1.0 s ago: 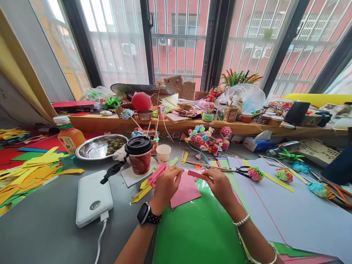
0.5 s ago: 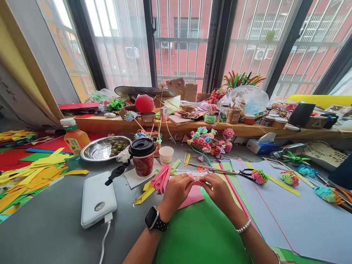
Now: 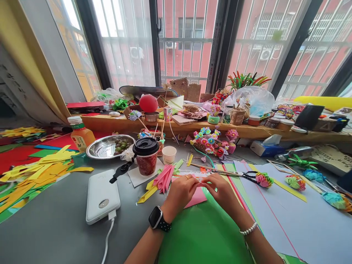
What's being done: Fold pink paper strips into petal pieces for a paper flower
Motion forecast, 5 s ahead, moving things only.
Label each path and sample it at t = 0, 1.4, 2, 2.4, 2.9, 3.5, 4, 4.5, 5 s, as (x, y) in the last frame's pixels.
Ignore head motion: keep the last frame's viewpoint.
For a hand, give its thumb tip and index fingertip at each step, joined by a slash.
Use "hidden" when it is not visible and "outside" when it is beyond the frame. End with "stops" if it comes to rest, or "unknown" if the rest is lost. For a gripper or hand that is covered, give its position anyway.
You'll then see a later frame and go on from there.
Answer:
left hand: (198, 184)/(198, 184) (193, 180)/(195, 181) (192, 179)/(196, 178) (193, 179)/(195, 175) (191, 177)/(193, 178) (191, 178)/(193, 177) (190, 173)/(192, 170) (200, 180)/(200, 170) (199, 180)/(200, 171)
right hand: (204, 183)/(202, 183) (214, 175)/(211, 174) (205, 181)/(202, 182) (205, 182)/(202, 183) (213, 176)/(209, 176) (207, 180)/(204, 181) (209, 176)/(205, 178) (202, 185)/(198, 185) (202, 186)/(196, 188)

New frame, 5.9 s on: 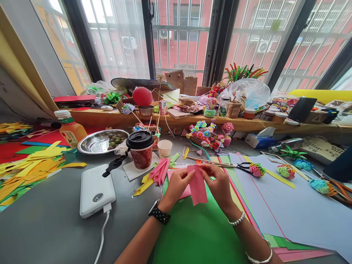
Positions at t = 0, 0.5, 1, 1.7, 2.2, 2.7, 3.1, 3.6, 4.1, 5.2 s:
folded pink paper piece: (197, 185) (195, 183) (194, 183) (197, 190) (197, 190) (195, 192) (195, 195) (194, 196) (190, 194) (185, 190)
left hand: (197, 172)/(195, 181) (193, 169)/(188, 180) (193, 169)/(189, 178) (200, 176)/(201, 182) (200, 176)/(200, 183) (200, 177)/(201, 182) (202, 180)/(204, 185) (202, 181)/(201, 186) (199, 180)/(198, 186) (195, 176)/(194, 184)
right hand: (203, 171)/(199, 167) (201, 177)/(194, 166) (200, 177)/(192, 166) (200, 171)/(198, 174) (200, 171)/(198, 175) (200, 170)/(200, 177) (200, 170)/(202, 179) (200, 171)/(202, 180) (196, 174)/(199, 185) (196, 175)/(199, 186)

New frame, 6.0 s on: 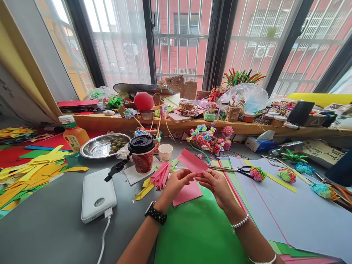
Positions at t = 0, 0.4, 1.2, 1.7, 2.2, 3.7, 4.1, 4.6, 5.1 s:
folded pink paper piece: (193, 162) (190, 164) (194, 165) (196, 165) (196, 166) (196, 166) (197, 166) (200, 167) (200, 168)
left hand: (194, 173)/(193, 176) (192, 173)/(193, 178) (192, 173)/(188, 168) (197, 178)/(190, 165) (198, 183)/(192, 168) (200, 182)/(192, 170) (200, 182)/(190, 170) (200, 185)/(192, 170) (198, 185)/(193, 168)
right hand: (203, 171)/(202, 174) (196, 179)/(192, 183) (197, 183)/(191, 181) (198, 177)/(197, 179) (198, 177)/(197, 178) (197, 176)/(197, 182) (200, 172)/(196, 183) (197, 178)/(193, 180) (197, 178)/(194, 182)

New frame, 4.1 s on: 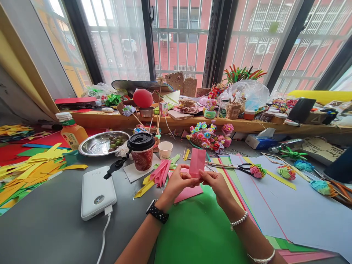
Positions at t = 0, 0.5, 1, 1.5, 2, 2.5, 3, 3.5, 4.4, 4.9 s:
folded pink paper piece: (197, 164) (200, 165) (200, 166) (191, 179) (196, 185) (194, 183) (194, 186) (196, 192) (194, 194) (193, 190)
left hand: (200, 179)/(190, 168) (200, 183)/(193, 168) (199, 182)/(193, 166) (193, 171)/(194, 172) (195, 170)/(198, 177) (192, 169)/(197, 173) (197, 174)/(200, 177) (201, 179)/(201, 184) (201, 183)/(202, 187) (199, 177)/(198, 183)
right hand: (201, 170)/(196, 181) (197, 175)/(193, 178) (198, 176)/(195, 180) (196, 176)/(194, 179) (201, 177)/(195, 169) (201, 179)/(192, 167) (201, 172)/(197, 170) (200, 173)/(197, 176) (198, 175)/(206, 186) (198, 175)/(202, 186)

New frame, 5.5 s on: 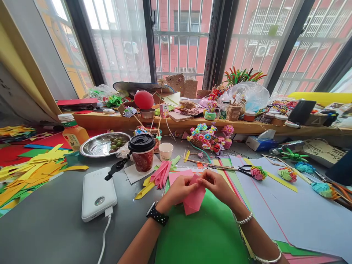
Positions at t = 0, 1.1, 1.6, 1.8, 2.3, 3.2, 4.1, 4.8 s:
folded pink paper piece: (194, 195) (189, 162) (192, 166) (195, 167) (198, 168) (195, 168) stops
left hand: (202, 183)/(200, 190) (193, 171)/(195, 172) (196, 174)/(193, 170) (198, 177)/(193, 168) (201, 180)/(196, 170) (201, 182)/(193, 169) stops
right hand: (199, 179)/(202, 184) (202, 173)/(196, 175) (204, 176)/(197, 170) (203, 180)/(199, 176) (203, 180)/(201, 182) (200, 176)/(201, 170) (199, 176)/(198, 180) (200, 177)/(197, 181)

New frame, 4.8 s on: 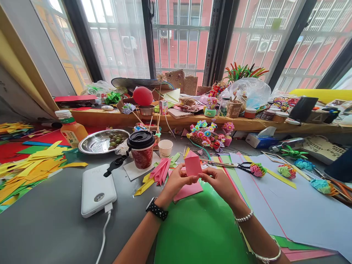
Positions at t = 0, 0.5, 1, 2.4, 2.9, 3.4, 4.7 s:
folded pink paper piece: (193, 165) (189, 167) (187, 166) (186, 167) (186, 166) (188, 166) (189, 167)
left hand: (198, 178)/(193, 168) (198, 176)/(189, 169) (196, 175)/(187, 168) (194, 171)/(189, 168) (194, 171)/(189, 171) (197, 175)/(189, 168) (191, 167)/(189, 164)
right hand: (199, 174)/(196, 178) (198, 173)/(197, 178) (195, 177)/(194, 182) (196, 183)/(193, 183) (196, 183)/(193, 183) (196, 177)/(198, 184) (199, 174)/(199, 180)

